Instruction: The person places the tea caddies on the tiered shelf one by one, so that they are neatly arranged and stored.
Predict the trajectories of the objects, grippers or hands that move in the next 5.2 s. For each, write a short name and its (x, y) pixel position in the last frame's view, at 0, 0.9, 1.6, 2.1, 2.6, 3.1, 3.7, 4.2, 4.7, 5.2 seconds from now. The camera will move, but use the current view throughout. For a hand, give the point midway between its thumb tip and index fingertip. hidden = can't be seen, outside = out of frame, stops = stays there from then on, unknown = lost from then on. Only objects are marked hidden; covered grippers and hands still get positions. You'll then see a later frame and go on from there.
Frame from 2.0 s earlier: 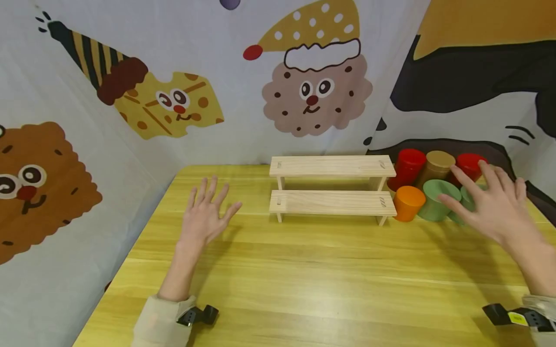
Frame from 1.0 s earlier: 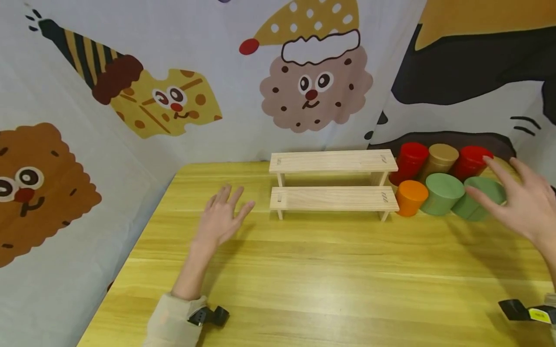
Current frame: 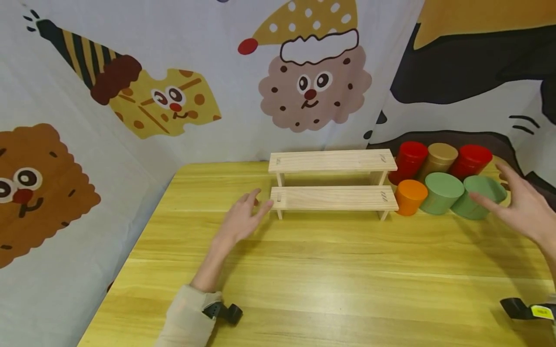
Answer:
green round tea caddy: (478, 198) (478, 198) (478, 197) (485, 195) (497, 183) (491, 178) (450, 182) (427, 185) (399, 185) (375, 184)
right hand: (490, 176) (490, 186) (484, 197) (500, 190) (502, 175) (497, 170) (461, 176) (437, 176) (409, 179) (384, 179)

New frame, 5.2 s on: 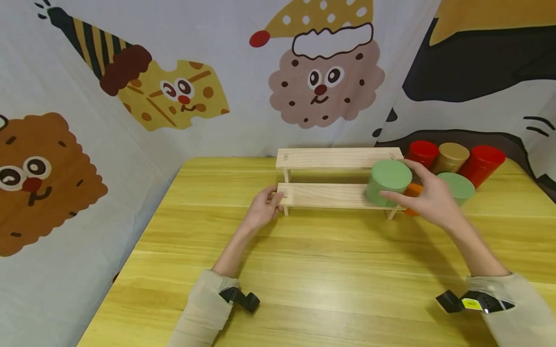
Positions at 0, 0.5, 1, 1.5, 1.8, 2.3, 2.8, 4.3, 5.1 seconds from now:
green round tea caddy: (387, 182) (358, 182) (334, 181) (317, 181) (308, 182) (304, 184) stops
right hand: (395, 177) (360, 177) (336, 176) (317, 177) (307, 179) (302, 180) (301, 178) (335, 170) (369, 169)

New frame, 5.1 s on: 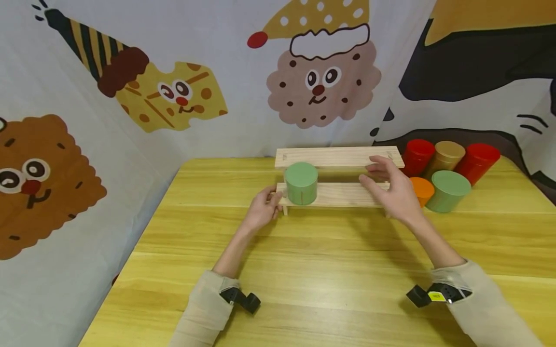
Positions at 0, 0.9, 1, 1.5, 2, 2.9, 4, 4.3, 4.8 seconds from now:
green round tea caddy: (448, 191) (448, 191) (448, 191) (448, 191) (448, 191) (448, 191) (465, 179) (470, 173) (449, 172)
right hand: (367, 168) (423, 166) (432, 167) (462, 171) (461, 178) (457, 182) (475, 172) (481, 165) (459, 163)

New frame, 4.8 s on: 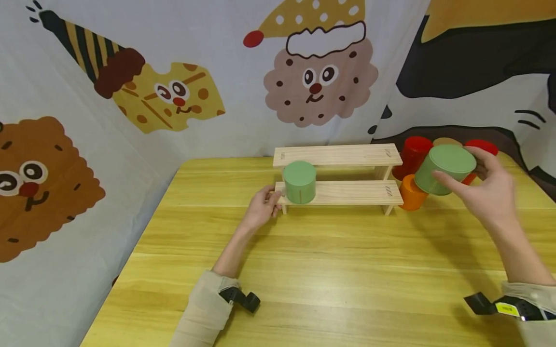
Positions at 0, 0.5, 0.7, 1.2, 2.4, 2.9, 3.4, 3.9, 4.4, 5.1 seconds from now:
green round tea caddy: (445, 170) (416, 167) (410, 166) (391, 165) (358, 170) (344, 174) (340, 178) (339, 181) stops
right hand: (457, 160) (426, 160) (418, 158) (397, 157) (361, 162) (347, 165) (344, 171) (342, 175) (341, 175) (357, 167)

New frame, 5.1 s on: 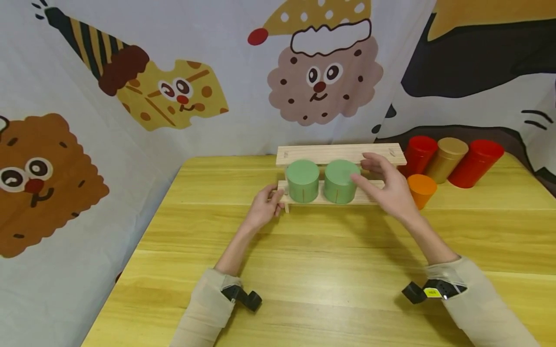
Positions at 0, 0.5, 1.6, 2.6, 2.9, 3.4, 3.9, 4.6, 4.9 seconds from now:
small orange tea caddy: (421, 190) (421, 190) (421, 190) (421, 190) (418, 192) (418, 192) (423, 184) (424, 179) (417, 177)
right hand: (361, 166) (384, 165) (418, 168) (423, 182) (421, 183) (423, 187) (429, 178) (431, 170) (424, 169)

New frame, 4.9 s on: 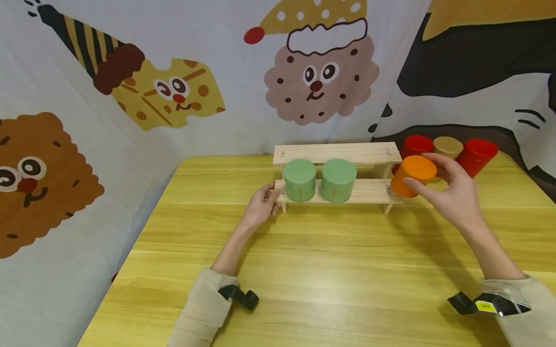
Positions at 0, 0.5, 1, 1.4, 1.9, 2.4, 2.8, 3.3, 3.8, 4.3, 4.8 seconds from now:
small orange tea caddy: (413, 175) (403, 175) (391, 177) (380, 181) stops
right hand: (420, 168) (408, 168) (396, 170) (384, 173) (379, 172) (382, 172) (402, 165) (434, 163) (469, 160) (490, 160) (497, 160)

